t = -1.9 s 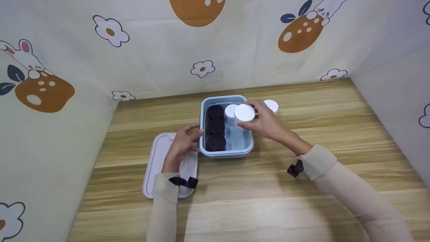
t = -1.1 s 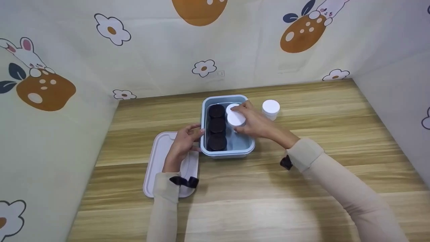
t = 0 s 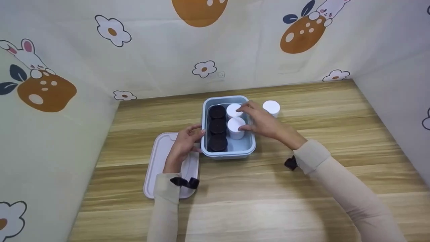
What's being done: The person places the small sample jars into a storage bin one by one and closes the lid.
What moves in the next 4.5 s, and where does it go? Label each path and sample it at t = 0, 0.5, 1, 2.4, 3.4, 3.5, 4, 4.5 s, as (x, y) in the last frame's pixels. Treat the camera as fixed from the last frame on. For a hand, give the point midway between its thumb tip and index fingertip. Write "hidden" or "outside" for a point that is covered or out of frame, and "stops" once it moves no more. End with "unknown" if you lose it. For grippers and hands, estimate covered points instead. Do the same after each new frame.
small white jar: (271, 109) (271, 109) (271, 110) (251, 116) (238, 138) (238, 139) (238, 141) (238, 142)
left hand: (202, 130) (202, 130) (202, 130) (201, 130) (201, 130) (202, 130) (202, 130) (171, 136)
right hand: (236, 122) (262, 109) (267, 111) (247, 117) (234, 140) (234, 141) (233, 141) (220, 145)

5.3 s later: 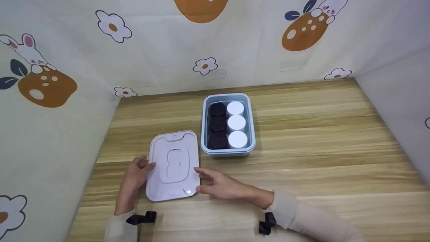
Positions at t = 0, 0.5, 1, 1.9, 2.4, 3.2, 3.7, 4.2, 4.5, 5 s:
white plastic bin lid: (173, 165) (172, 166) (178, 164) (198, 160) (201, 150) (214, 125) (225, 117) (227, 120) stops
left hand: (147, 162) (141, 163) (156, 159) (189, 151) (176, 149) (185, 124) (198, 113) (202, 115) stops
right hand: (193, 180) (190, 180) (182, 176) (191, 149) (211, 138) (235, 119) (245, 114) (245, 118) stops

